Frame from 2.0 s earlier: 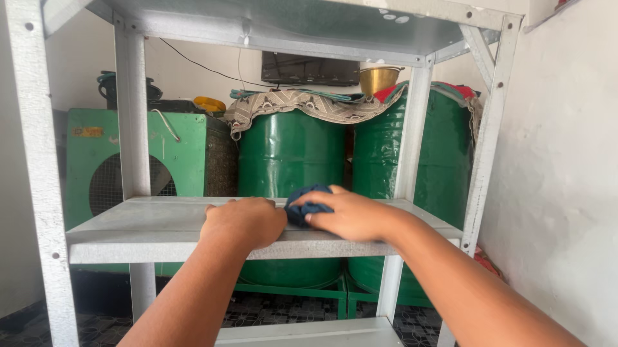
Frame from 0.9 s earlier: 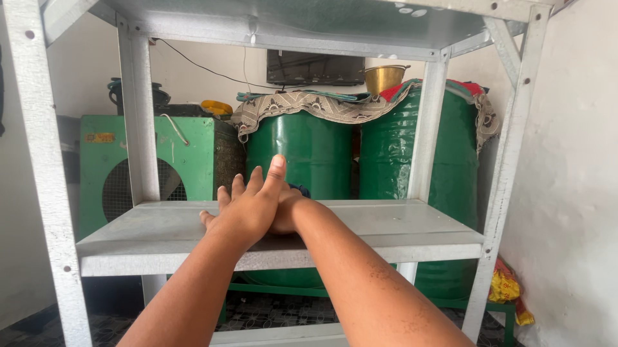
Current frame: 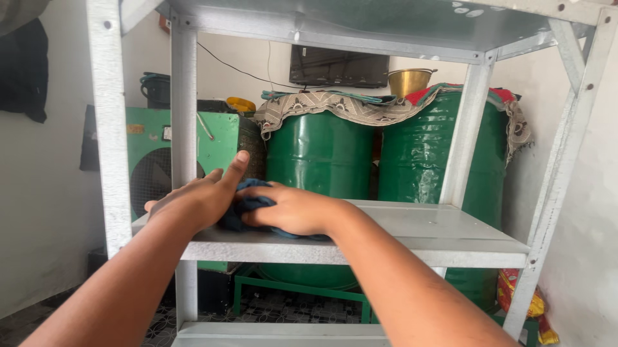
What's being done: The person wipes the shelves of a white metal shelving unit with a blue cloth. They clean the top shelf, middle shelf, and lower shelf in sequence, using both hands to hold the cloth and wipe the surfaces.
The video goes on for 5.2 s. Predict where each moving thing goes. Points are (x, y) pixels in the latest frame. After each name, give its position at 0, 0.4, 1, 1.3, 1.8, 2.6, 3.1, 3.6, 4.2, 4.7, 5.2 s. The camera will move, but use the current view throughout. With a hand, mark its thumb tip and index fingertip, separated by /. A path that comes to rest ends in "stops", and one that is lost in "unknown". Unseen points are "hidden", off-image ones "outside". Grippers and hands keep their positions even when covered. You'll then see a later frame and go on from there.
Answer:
blue cloth: (248, 205) (244, 186) (291, 195) (327, 195) (340, 195) (380, 208) (357, 216) (354, 215) (354, 240) (352, 250) (408, 48)
left hand: (243, 157)/(221, 172) (240, 152)/(214, 164) (267, 198)/(243, 199) (330, 177)/(300, 168) (352, 197)/(315, 175) (355, 202)/(321, 212) (334, 205)/(313, 225) (319, 241)/(313, 229) (320, 204)/(304, 148) (334, 239)/(306, 184) (321, 119)/(307, 31)
right hand: (245, 221)/(237, 199) (217, 205)/(220, 181) (287, 211)/(278, 194) (281, 218)/(275, 205) (334, 211)/(325, 193) (383, 222)/(368, 207) (355, 232)/(345, 212) (349, 225)/(354, 205) (362, 251)/(348, 228) (364, 263)/(345, 236) (394, 101)/(394, 42)

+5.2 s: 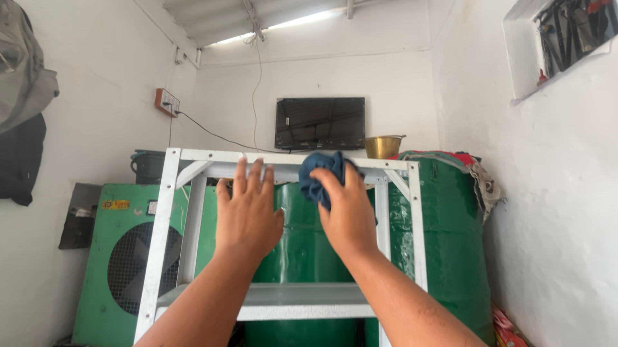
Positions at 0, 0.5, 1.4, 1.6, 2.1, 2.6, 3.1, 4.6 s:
blue cloth: (323, 176) (319, 161) (313, 151) (321, 154) (342, 157) (329, 159) (340, 158) (235, 164)
left hand: (279, 214)/(269, 165) (280, 196)/(279, 147) (273, 175)/(259, 170) (283, 159)/(267, 164) (286, 160)/(284, 140) (293, 156)/(290, 134) (316, 146)/(290, 143) (211, 109)/(166, 114)
right hand: (320, 204)/(314, 176) (322, 175)/(314, 153) (316, 168)/(311, 146) (324, 159)/(323, 141) (342, 158)/(339, 142) (322, 166)/(332, 150) (340, 168)/(338, 160) (201, 157)/(209, 159)

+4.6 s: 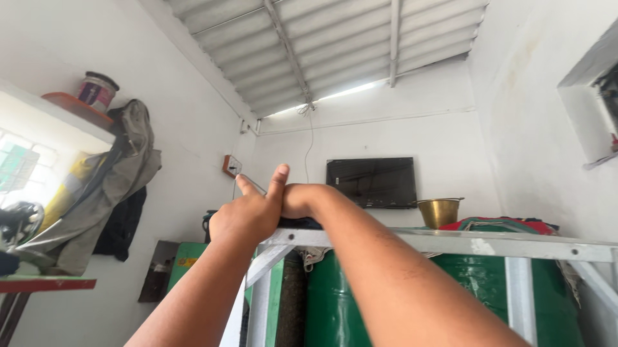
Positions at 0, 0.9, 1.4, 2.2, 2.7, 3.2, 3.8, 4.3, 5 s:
blue cloth: (297, 223) (388, 226) (437, 216) (445, 222) (434, 213) (425, 223) (302, 226) (339, 210) (440, 208)
left hand: (286, 173)/(240, 176) (363, 212)/(354, 216) (391, 196)/(355, 234) (375, 204)/(353, 223) (383, 188)/(349, 218) (256, 190)/(227, 207) (275, 174)/(233, 159) (330, 209)/(302, 199) (390, 242)/(366, 206)
right hand: (267, 216)/(272, 217) (380, 227)/(367, 221) (438, 221)/(437, 220) (435, 226)/(431, 221) (444, 226)/(436, 211) (422, 232)/(412, 220) (254, 211)/(253, 215) (330, 213)/(321, 210) (444, 222)/(442, 208)

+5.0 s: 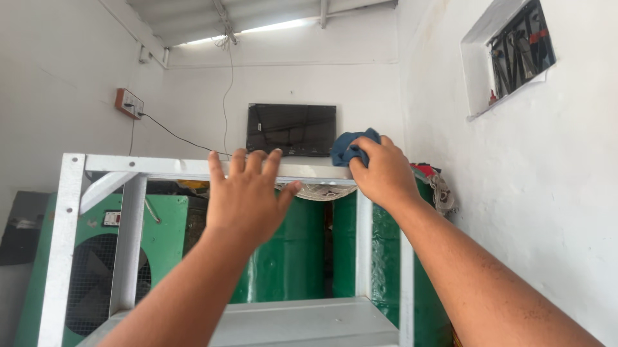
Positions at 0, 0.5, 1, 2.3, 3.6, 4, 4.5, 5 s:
blue cloth: (353, 148) (339, 202) (315, 302) (342, 278) (323, 280) (274, 287) (353, 275) (274, 290)
left hand: (298, 184)/(276, 147) (285, 210)/(267, 163) (294, 309)/(260, 333) (296, 341)/(255, 341) (255, 286)/(231, 283) (254, 267)/(231, 265) (253, 272)/(232, 267) (250, 263)/(225, 263)
right hand: (356, 162)/(356, 149) (339, 231)/(334, 210) (321, 304)/(317, 289) (342, 273)/(340, 254) (312, 290)/(313, 274) (254, 286)/(263, 263) (340, 273)/(344, 259) (253, 291)/(258, 272)

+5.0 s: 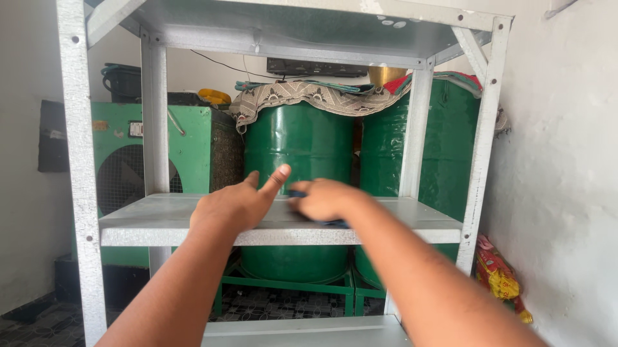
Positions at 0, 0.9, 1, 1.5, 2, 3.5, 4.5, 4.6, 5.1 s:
blue cloth: (307, 204) (319, 195) (292, 200) (360, 192) (342, 192) (298, 185) (226, 216) (229, 216) (306, 183)
left hand: (286, 169)/(254, 173) (284, 174)/(256, 191) (283, 170)/(256, 193) (283, 171)/(255, 200) (284, 172)/(255, 203) (279, 169)/(249, 162) (197, 148)/(166, 127) (198, 147)/(169, 126) (217, 190)/(209, 188)
right hand: (285, 203)/(289, 187) (307, 202)/(308, 187) (280, 207)/(281, 189) (352, 199)/(346, 189) (330, 195)/(327, 191) (277, 189)/(283, 167) (170, 203)/(163, 201) (176, 205)/(171, 202) (298, 189)/(299, 168)

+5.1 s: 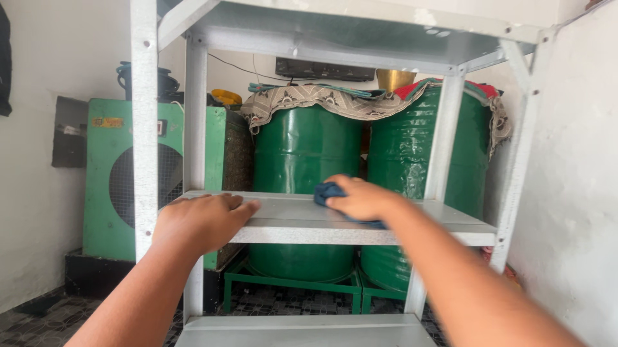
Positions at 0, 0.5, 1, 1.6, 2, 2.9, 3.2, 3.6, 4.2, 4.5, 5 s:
blue cloth: (332, 196) (288, 206) (347, 200) (396, 196) (416, 205) (409, 196) (410, 196) (380, 243) (363, 303) (364, 304) (366, 308)
left hand: (251, 203)/(238, 199) (226, 211)/(232, 205) (287, 195)/(256, 189) (390, 202)/(344, 214) (379, 193)/(351, 204) (349, 328)/(342, 279) (337, 344)/(318, 307) (341, 339)/(318, 307) (341, 332)/(327, 312) (340, 332)/(326, 314) (339, 321)/(303, 301)
right hand: (325, 202)/(324, 180) (288, 218)/(278, 199) (345, 213)/(332, 198) (391, 206)/(383, 196) (412, 213)/(407, 203) (395, 216)/(397, 198) (401, 221)/(396, 200) (382, 284)/(368, 260) (349, 320)/(347, 295) (351, 323)/(351, 305) (345, 313)/(357, 304)

